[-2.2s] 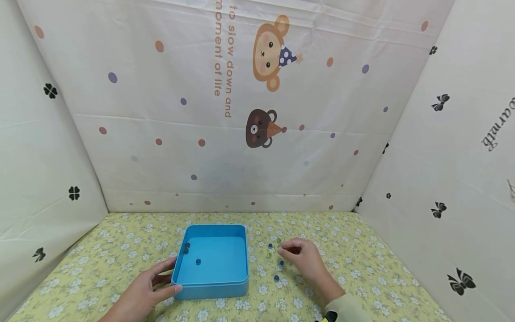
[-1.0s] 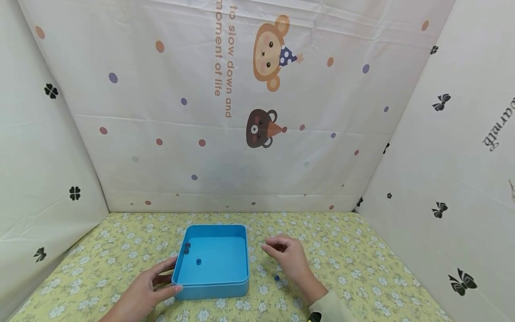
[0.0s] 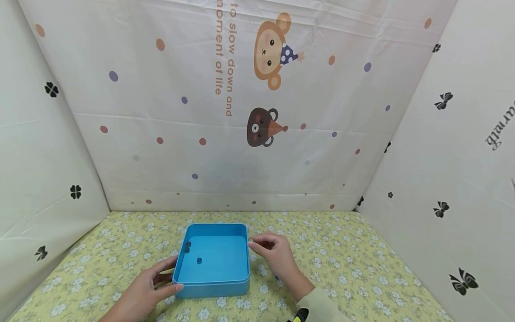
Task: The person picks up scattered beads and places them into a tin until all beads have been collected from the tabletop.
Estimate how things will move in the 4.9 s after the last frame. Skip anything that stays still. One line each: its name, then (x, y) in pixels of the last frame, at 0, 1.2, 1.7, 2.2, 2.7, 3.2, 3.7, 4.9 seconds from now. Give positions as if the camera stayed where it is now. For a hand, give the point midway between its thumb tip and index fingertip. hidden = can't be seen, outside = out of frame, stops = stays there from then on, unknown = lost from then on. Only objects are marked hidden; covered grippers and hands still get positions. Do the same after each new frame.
green glass bead: (250, 241) (234, 239) (229, 238) (222, 238) (214, 238) (208, 243) (206, 248) (205, 258)
right hand: (249, 245) (233, 243) (227, 242) (220, 243) (213, 243) (206, 248) (203, 252) (205, 254)

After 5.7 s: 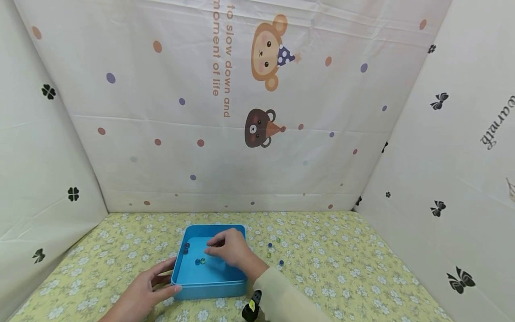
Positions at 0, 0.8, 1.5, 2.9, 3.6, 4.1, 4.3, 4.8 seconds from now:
right hand: (205, 252) (219, 245) (243, 244) (273, 262) (275, 276) (276, 283) stops

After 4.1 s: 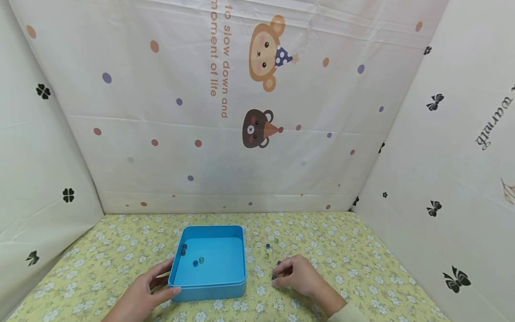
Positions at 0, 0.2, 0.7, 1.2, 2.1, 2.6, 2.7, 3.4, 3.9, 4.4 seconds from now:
blue glass bead: (274, 277) (274, 277) (274, 277) (273, 277) (274, 277) (274, 276) (273, 273) (263, 262) (258, 256) (252, 252)
right hand: (274, 283) (274, 284) (274, 285) (275, 285) (274, 285) (275, 283) (273, 282) (262, 268) (258, 260) (250, 257)

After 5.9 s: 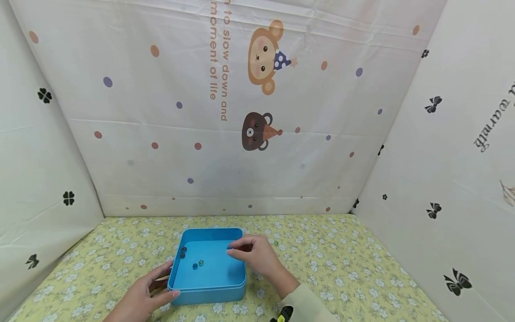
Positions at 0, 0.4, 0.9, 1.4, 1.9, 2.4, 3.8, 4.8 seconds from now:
blue glass bead: (229, 248) (225, 247) (216, 246) (210, 245) (204, 246) (204, 248) (205, 261) hidden
right hand: (228, 252) (223, 252) (215, 251) (206, 251) (201, 252) (200, 254) (202, 262) (204, 257)

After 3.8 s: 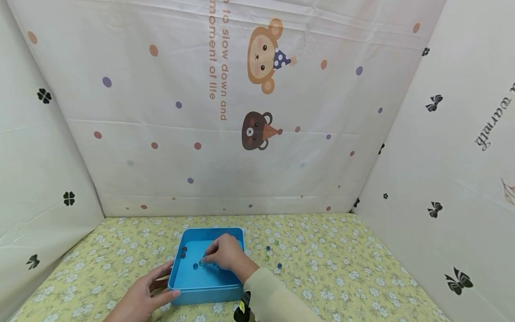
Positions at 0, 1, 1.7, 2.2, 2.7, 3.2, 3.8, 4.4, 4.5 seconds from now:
blue glass bead: (204, 261) hidden hidden hidden (187, 273) stops
right hand: (202, 261) (204, 256) (213, 254) (223, 251) (239, 248) (262, 250) (274, 256) (279, 264) (279, 265)

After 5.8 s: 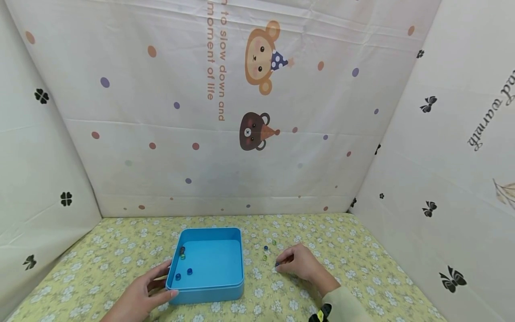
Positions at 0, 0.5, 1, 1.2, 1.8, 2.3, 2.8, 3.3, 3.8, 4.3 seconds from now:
blue glass bead: (277, 265) (276, 264) (277, 262) (277, 261) (272, 259) (267, 256) (260, 253) (251, 251) (246, 250) (237, 248)
right hand: (277, 270) (277, 271) (276, 269) (276, 268) (273, 266) (266, 261) (260, 257) (251, 256) (245, 254) (237, 252)

